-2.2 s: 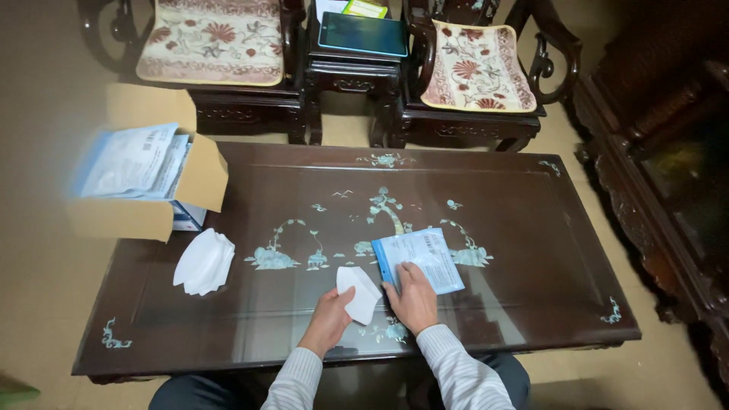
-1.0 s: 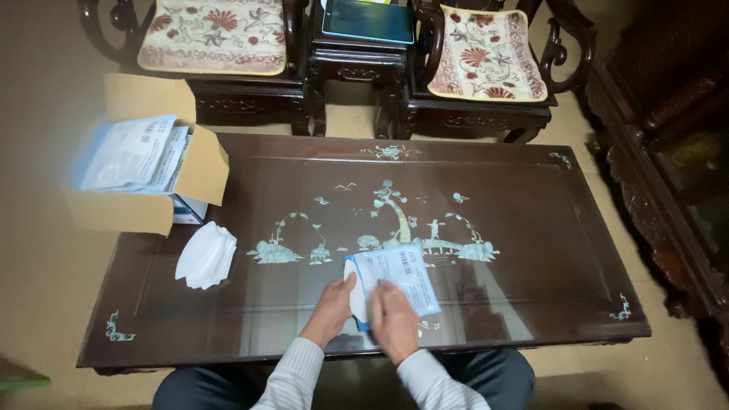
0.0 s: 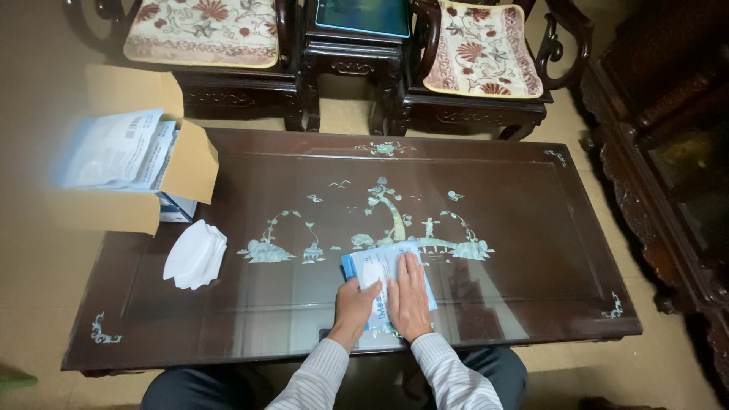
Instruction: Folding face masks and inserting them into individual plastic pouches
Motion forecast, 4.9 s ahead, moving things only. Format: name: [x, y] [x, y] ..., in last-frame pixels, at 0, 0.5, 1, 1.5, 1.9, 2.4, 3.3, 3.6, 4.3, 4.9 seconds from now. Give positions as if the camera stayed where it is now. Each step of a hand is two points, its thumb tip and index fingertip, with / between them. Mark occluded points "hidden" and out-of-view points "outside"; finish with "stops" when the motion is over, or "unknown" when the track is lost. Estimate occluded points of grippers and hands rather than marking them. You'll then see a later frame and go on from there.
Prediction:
blue and clear plastic pouch: [390, 282] [388, 284] [389, 285] [385, 292] [456, 268] stops
white face mask: hidden hidden hidden hidden hidden [193, 253] [355, 276] [354, 271] [360, 285] [352, 287]
left hand: [379, 283]/[376, 287] [376, 284]/[377, 278] [373, 286]/[362, 299] [330, 282]/[328, 273] [319, 278]/[320, 270] [189, 267]/[162, 259] [345, 273]/[342, 274] [350, 281]/[350, 284] [351, 294]/[353, 286] [353, 276]/[349, 276]
right hand: [392, 283]/[402, 257] [384, 287]/[391, 260] [381, 288]/[385, 262] [369, 297]/[384, 268] [436, 275]/[448, 252] [438, 271]/[448, 254] [355, 274]/[356, 274] [361, 277]/[361, 281] [375, 277]/[365, 280] [409, 264]/[414, 255]

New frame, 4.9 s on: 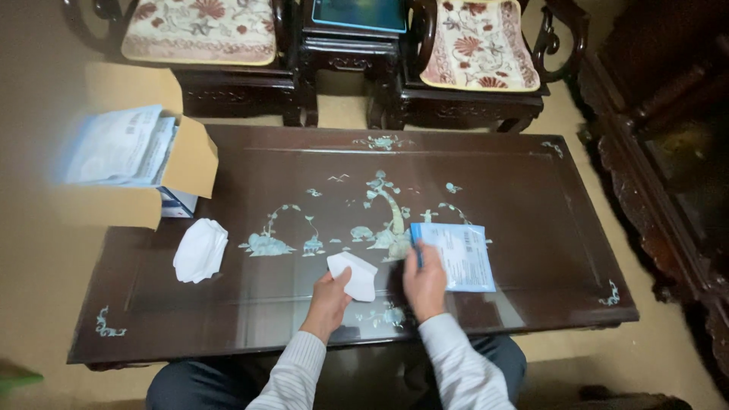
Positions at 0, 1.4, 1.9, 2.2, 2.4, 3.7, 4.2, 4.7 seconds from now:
blue and clear plastic pouch: [453, 257] [377, 242] [350, 244] [348, 242] [389, 259] [391, 273] [420, 262] [465, 251]
left hand: [354, 265]/[349, 265] [314, 242]/[310, 247] unknown
right hand: [408, 251]/[414, 243] [314, 257]/[314, 249] [300, 262]/[298, 246] [282, 258]/[279, 240] [327, 263]/[327, 241] [376, 279]/[383, 252] [400, 267]/[416, 241] [449, 254]/[455, 238]

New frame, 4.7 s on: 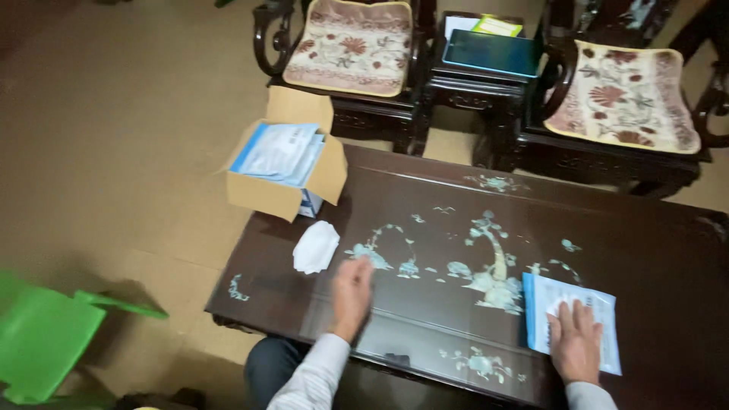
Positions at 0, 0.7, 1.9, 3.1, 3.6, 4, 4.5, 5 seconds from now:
blue and clear plastic pouch: [571, 322] [569, 323] [570, 324] [570, 324] [569, 323] [568, 320] [501, 309] [496, 311]
white face mask: hidden [315, 244] [444, 284] [438, 308] [441, 309] [446, 313] [453, 317] [460, 321]
left hand: [367, 267]/[368, 263] [312, 260]/[300, 254] [441, 298]/[436, 299] [440, 289]/[438, 293] [443, 297]/[440, 296] [449, 303]/[446, 302] [449, 307]/[435, 318] [449, 312]/[438, 319]
right hand: [550, 320]/[560, 304] [549, 318]/[561, 302] [450, 299]/[449, 305] [453, 306]/[456, 303] [530, 317]/[548, 309] [532, 321]/[536, 322] [476, 325]/[478, 327] [482, 321]/[482, 322]

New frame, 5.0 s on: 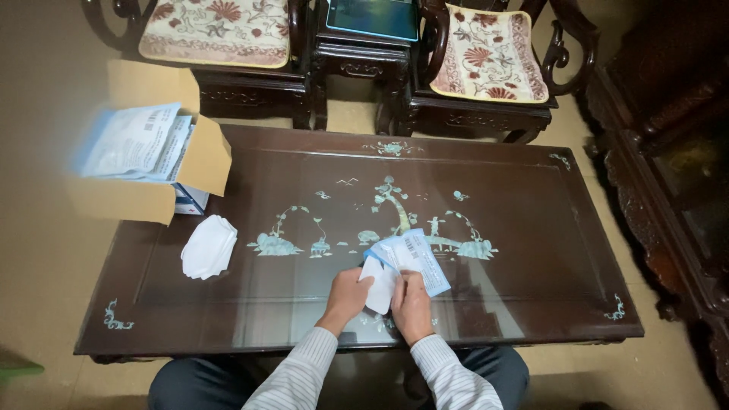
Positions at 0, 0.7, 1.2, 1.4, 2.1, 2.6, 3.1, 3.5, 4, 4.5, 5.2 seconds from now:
blue and clear plastic pouch: [409, 266] [397, 274] [396, 276] [395, 276] [396, 276] [396, 277] [439, 263] [467, 259] stops
white face mask: hidden hidden hidden hidden hidden hidden hidden hidden [210, 238] [209, 236] [364, 256]
left hand: [367, 279]/[357, 287] [390, 267]/[384, 268] [389, 282]/[374, 289] [381, 275]/[376, 284] [378, 282]/[375, 286] [370, 276]/[365, 275] [342, 273]/[340, 266] [341, 271]/[341, 264] [212, 249]/[200, 244] [208, 254]/[176, 237] [352, 265]/[350, 264]
right hand: [398, 279]/[399, 280] [397, 277]/[407, 254] [395, 281]/[403, 255] [394, 281]/[403, 256] [388, 282]/[396, 258] [383, 285]/[392, 259] [420, 269]/[436, 248] [454, 265]/[466, 246] [455, 263]/[465, 246] [453, 263]/[464, 246] [454, 265]/[471, 248]

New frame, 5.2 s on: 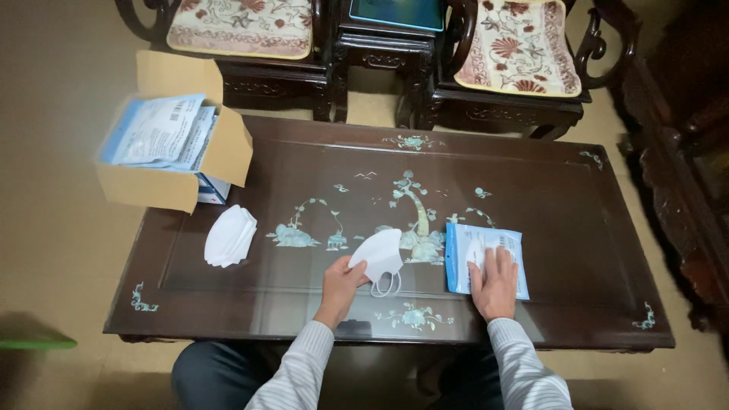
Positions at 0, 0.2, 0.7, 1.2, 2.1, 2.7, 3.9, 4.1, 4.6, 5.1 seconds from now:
blue and clear plastic pouch: [486, 261] [483, 261] [483, 260] [483, 260] [483, 260] [485, 260] [402, 270] stops
white face mask: [378, 253] [378, 251] [373, 254] [373, 252] [365, 262] [370, 267] [369, 278] [373, 278] hidden hidden
left hand: [366, 262]/[364, 260] [366, 263]/[365, 263] [370, 261]/[366, 262] [371, 267]/[370, 268] [369, 259]/[368, 258] [371, 261]/[370, 261] [367, 264]/[374, 274] [375, 256]/[375, 263] [404, 268]/[383, 270] [404, 268]/[395, 271]
right hand: [471, 264]/[489, 248] [469, 264]/[494, 247] [378, 260]/[377, 262] [373, 267]/[373, 271] [384, 266]/[387, 260] [446, 263]/[465, 254] [384, 284]/[389, 275] [399, 269]/[410, 252] stops

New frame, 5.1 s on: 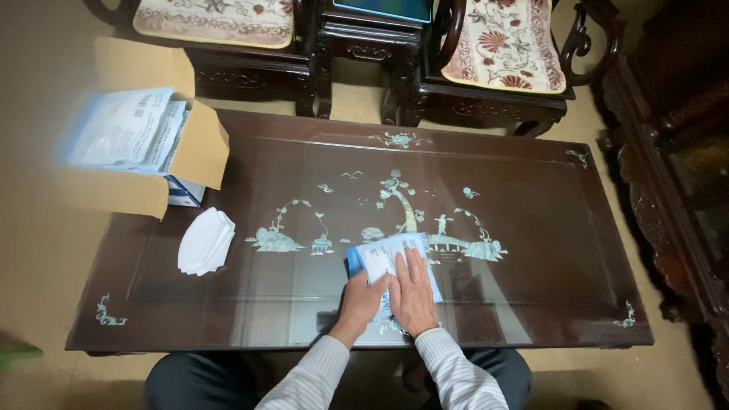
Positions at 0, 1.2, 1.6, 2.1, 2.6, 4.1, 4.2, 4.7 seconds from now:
blue and clear plastic pouch: [394, 277] [391, 279] [389, 277] [460, 265] stops
white face mask: hidden hidden hidden [204, 239] [207, 235] [363, 269] [366, 286] [356, 276]
left hand: [395, 275]/[385, 277] [375, 272]/[367, 279] [360, 273]/[352, 269] [195, 251]/[182, 257] [201, 255]/[177, 240] [358, 278]/[357, 274] [356, 282]/[357, 276] [357, 268]/[354, 268]
right hand: [392, 278]/[398, 254] [385, 281]/[389, 257] [374, 284]/[386, 257] [443, 270]/[458, 250] [443, 269]/[459, 249] [374, 272]/[368, 271] [382, 269]/[373, 268] [377, 272]/[383, 261]

